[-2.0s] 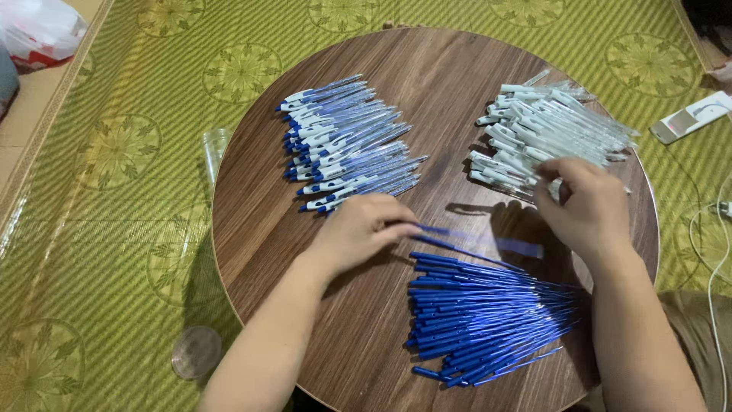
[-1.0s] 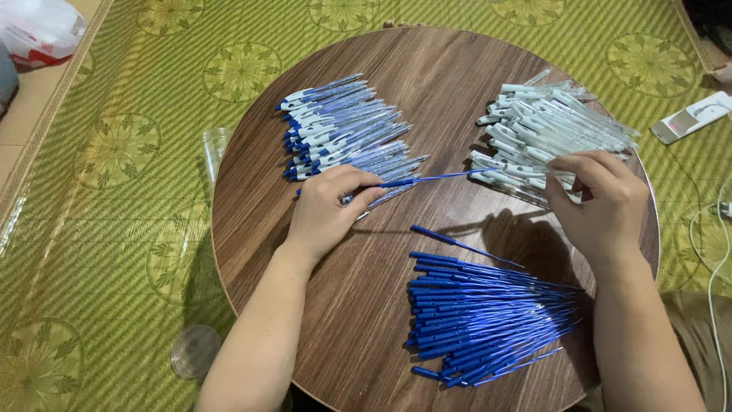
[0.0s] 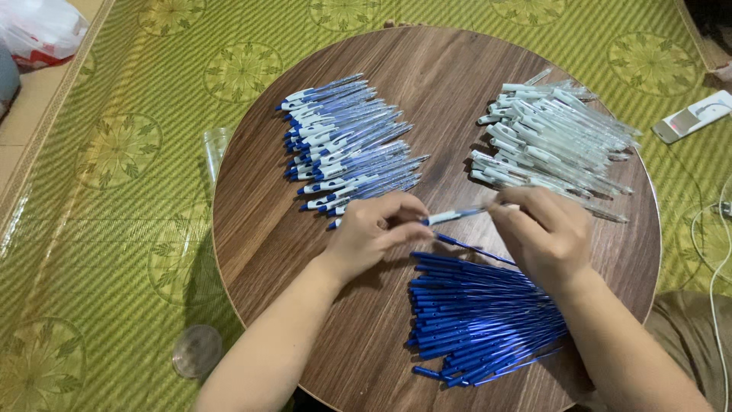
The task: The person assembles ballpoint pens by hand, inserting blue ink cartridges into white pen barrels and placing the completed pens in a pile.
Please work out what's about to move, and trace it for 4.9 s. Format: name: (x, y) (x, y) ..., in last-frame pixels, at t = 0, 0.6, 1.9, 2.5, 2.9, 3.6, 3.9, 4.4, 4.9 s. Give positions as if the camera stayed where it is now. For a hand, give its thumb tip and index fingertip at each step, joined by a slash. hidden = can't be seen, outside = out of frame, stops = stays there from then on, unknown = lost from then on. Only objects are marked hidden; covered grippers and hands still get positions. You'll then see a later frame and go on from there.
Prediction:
blue ink cartridge: (463, 214) (471, 220) (471, 204) (345, 113) hidden hidden hidden hidden hidden
white and clear pen barrel: (478, 211) (485, 216) (481, 203) (347, 112) hidden hidden hidden hidden hidden
blue ink cartridge: (467, 246) (467, 246) (467, 246) (467, 246) (467, 246) (467, 246) (467, 246) (467, 242) (431, 182)
left hand: (435, 230)/(432, 220) (444, 239)/(436, 227) (423, 210)/(427, 202) (310, 138)/(304, 131) (280, 132)/(287, 119) (281, 130)/(274, 105) (400, 205)/(409, 193) (423, 230)/(417, 225) (375, 187)/(374, 185)
right hand: (494, 202)/(491, 213) (500, 204)/(494, 214) (493, 202)/(488, 195) (502, 194)/(502, 181) (500, 193)/(497, 187) (491, 211)/(489, 203) (515, 209)/(520, 191) (523, 209)/(526, 203) (546, 200)/(548, 186)

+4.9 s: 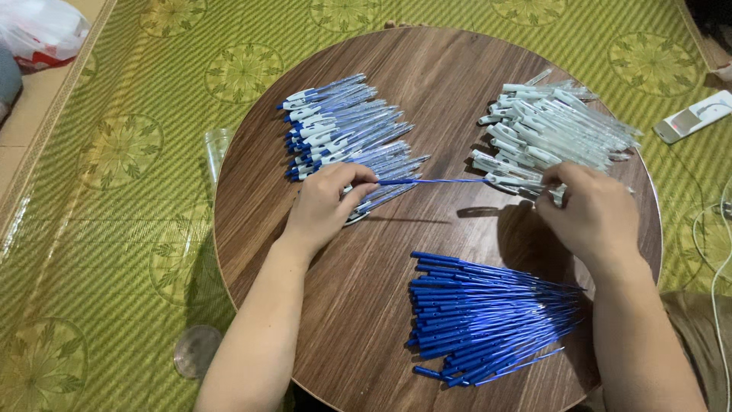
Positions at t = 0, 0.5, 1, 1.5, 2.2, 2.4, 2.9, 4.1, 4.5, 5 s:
blue ink cartridge: (430, 181) (432, 183) (431, 180) (451, 198) (464, 208) (466, 209) (467, 214) (362, 142) hidden hidden
white and clear pen barrel: (538, 189) (536, 190) (541, 183) (495, 195) (474, 208) (476, 208) (476, 212) (364, 141) hidden hidden
left hand: (374, 187)/(373, 184) (376, 189)/(375, 186) (375, 187)/(375, 184) (398, 203)/(398, 198) (425, 213)/(418, 209) (427, 214)/(417, 216) (430, 223)/(413, 223) (325, 159)/(316, 162) (351, 173)/(351, 168) (426, 252)/(418, 246)
right hand: (546, 199)/(547, 185) (543, 199)/(537, 186) (551, 197)/(547, 183) (500, 196)/(499, 192) (492, 205)/(484, 210) (495, 204)/(489, 212) (492, 207)/(490, 221) (502, 189)/(502, 186) (512, 199)/(515, 178) (520, 207)/(523, 201)

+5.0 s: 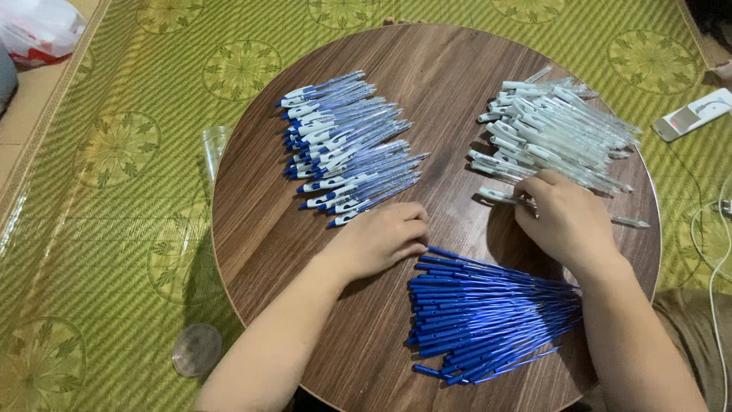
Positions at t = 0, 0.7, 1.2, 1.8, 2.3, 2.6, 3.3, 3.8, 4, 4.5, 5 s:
blue ink cartridge: (478, 263) (425, 172) (432, 179) (437, 189) (429, 181) (439, 185) (439, 188) (459, 222) (442, 246) (448, 226) (466, 211)
white and clear pen barrel: (528, 203) (532, 174) (538, 184) (526, 190) (528, 188) (523, 190) (523, 190) (470, 219) (451, 242) (456, 225) (477, 209)
left hand: (425, 250)/(417, 244) (369, 183)/(370, 180) (378, 189)/(376, 187) (381, 191)/(379, 190) (377, 186)/(377, 181) (370, 198)/(399, 174) (372, 213)/(392, 184) (440, 241)/(439, 215) (442, 263)/(435, 246) (385, 273)/(368, 164) (441, 218)/(440, 203)
right hand: (520, 205)/(522, 200) (541, 176)/(536, 166) (530, 184)/(522, 177) (512, 191)/(505, 183) (521, 189)/(513, 180) (511, 190)/(506, 184) (515, 188)/(509, 185) (473, 219)/(460, 216) (453, 242)/(437, 238) (455, 239)/(450, 216) (469, 210)/(465, 205)

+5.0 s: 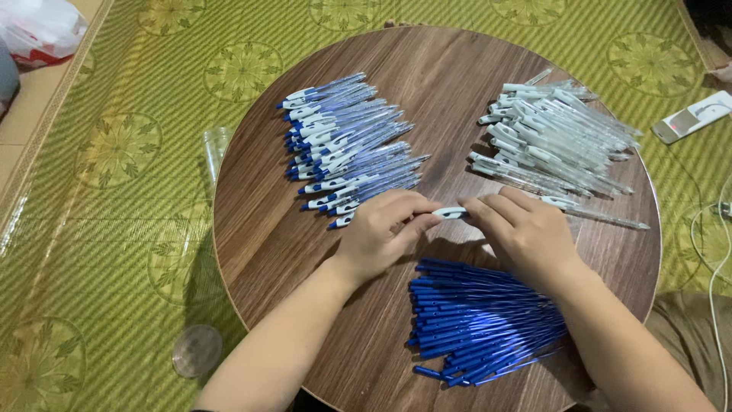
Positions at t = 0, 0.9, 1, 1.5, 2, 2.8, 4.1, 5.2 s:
blue ink cartridge: (467, 213) (376, 157) (373, 150) (382, 137) hidden hidden hidden hidden
white and clear pen barrel: (478, 212) (378, 158) (376, 150) (384, 136) stops
blue ink cartridge: hidden hidden hidden (474, 271) (479, 272) (459, 219) (474, 218) (364, 138)
white and clear pen barrel: (594, 215) (594, 215) (594, 215) (594, 215) (591, 216) (584, 198) (486, 222) (365, 139)
left hand: (443, 220)/(442, 206) (344, 175)/(343, 166) (338, 175)/(337, 169) (345, 176)/(343, 164) (435, 266)/(429, 254) (403, 217)/(400, 214) (430, 219)/(436, 212) (328, 153)/(326, 136)
right hand: (470, 212)/(466, 207) (532, 195)/(529, 185) (535, 194)/(529, 184) (546, 192)/(543, 183) (561, 223)/(560, 205) (551, 195)/(554, 183) (486, 223)/(482, 214) (537, 203)/(534, 181)

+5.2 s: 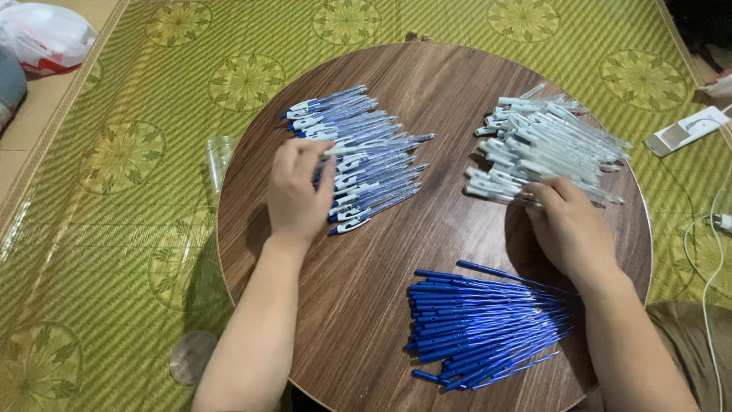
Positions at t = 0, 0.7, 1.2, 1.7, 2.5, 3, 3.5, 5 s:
blue ink cartridge: (514, 277) (519, 282) (431, 178) (434, 184) (434, 191) (465, 229) (441, 193) hidden
white and clear pen barrel: (517, 198) (516, 205) (533, 190) (534, 191) (529, 197) (476, 228) (448, 193) hidden
left hand: (332, 160)/(330, 144) (470, 269)/(466, 256) (378, 189)/(376, 182) (382, 191)/(379, 187) (383, 196)/(381, 190) (431, 239)/(427, 228) (402, 200)/(403, 191) (288, 147)/(286, 124)
right hand: (532, 210)/(529, 189) (534, 205)/(537, 196) (551, 197)/(554, 190) (543, 201)/(543, 192) (542, 200)/(536, 192) (496, 227)/(480, 223) (507, 219)/(502, 197) (518, 221)/(512, 206)

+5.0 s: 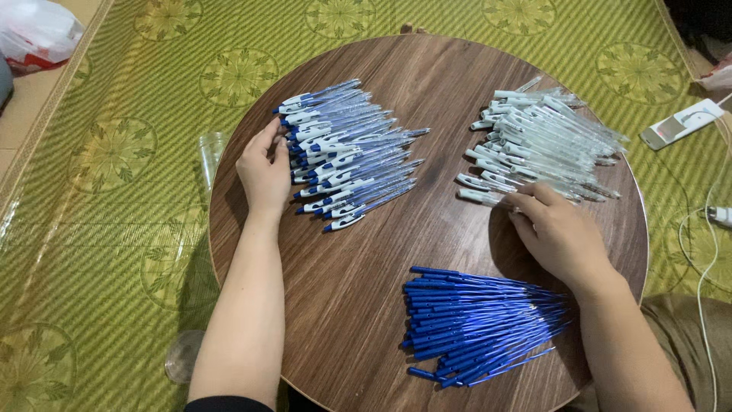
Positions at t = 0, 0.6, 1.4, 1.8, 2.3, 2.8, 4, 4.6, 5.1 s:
blue ink cartridge: (467, 276) (467, 276) (427, 189) (426, 187) (430, 190) (480, 228) (479, 227) (375, 174) hidden
white and clear pen barrel: (507, 201) (521, 206) (531, 193) (534, 195) (535, 197) (489, 226) (488, 226) (377, 174) hidden
left hand: (280, 142)/(278, 119) (415, 251)/(425, 240) (372, 195)/(372, 196) (372, 194)/(372, 195) (374, 196)/(374, 196) (440, 238)/(437, 232) (437, 228)/(438, 221) (348, 193)/(345, 182) (408, 228)/(408, 221)
right hand: (514, 215)/(508, 200) (520, 216)/(519, 203) (534, 191)/(542, 184) (528, 194)/(535, 189) (527, 198)/(534, 192) (494, 226)/(484, 223) (490, 218)/(494, 226) (488, 223)/(486, 208) (514, 213)/(510, 187)

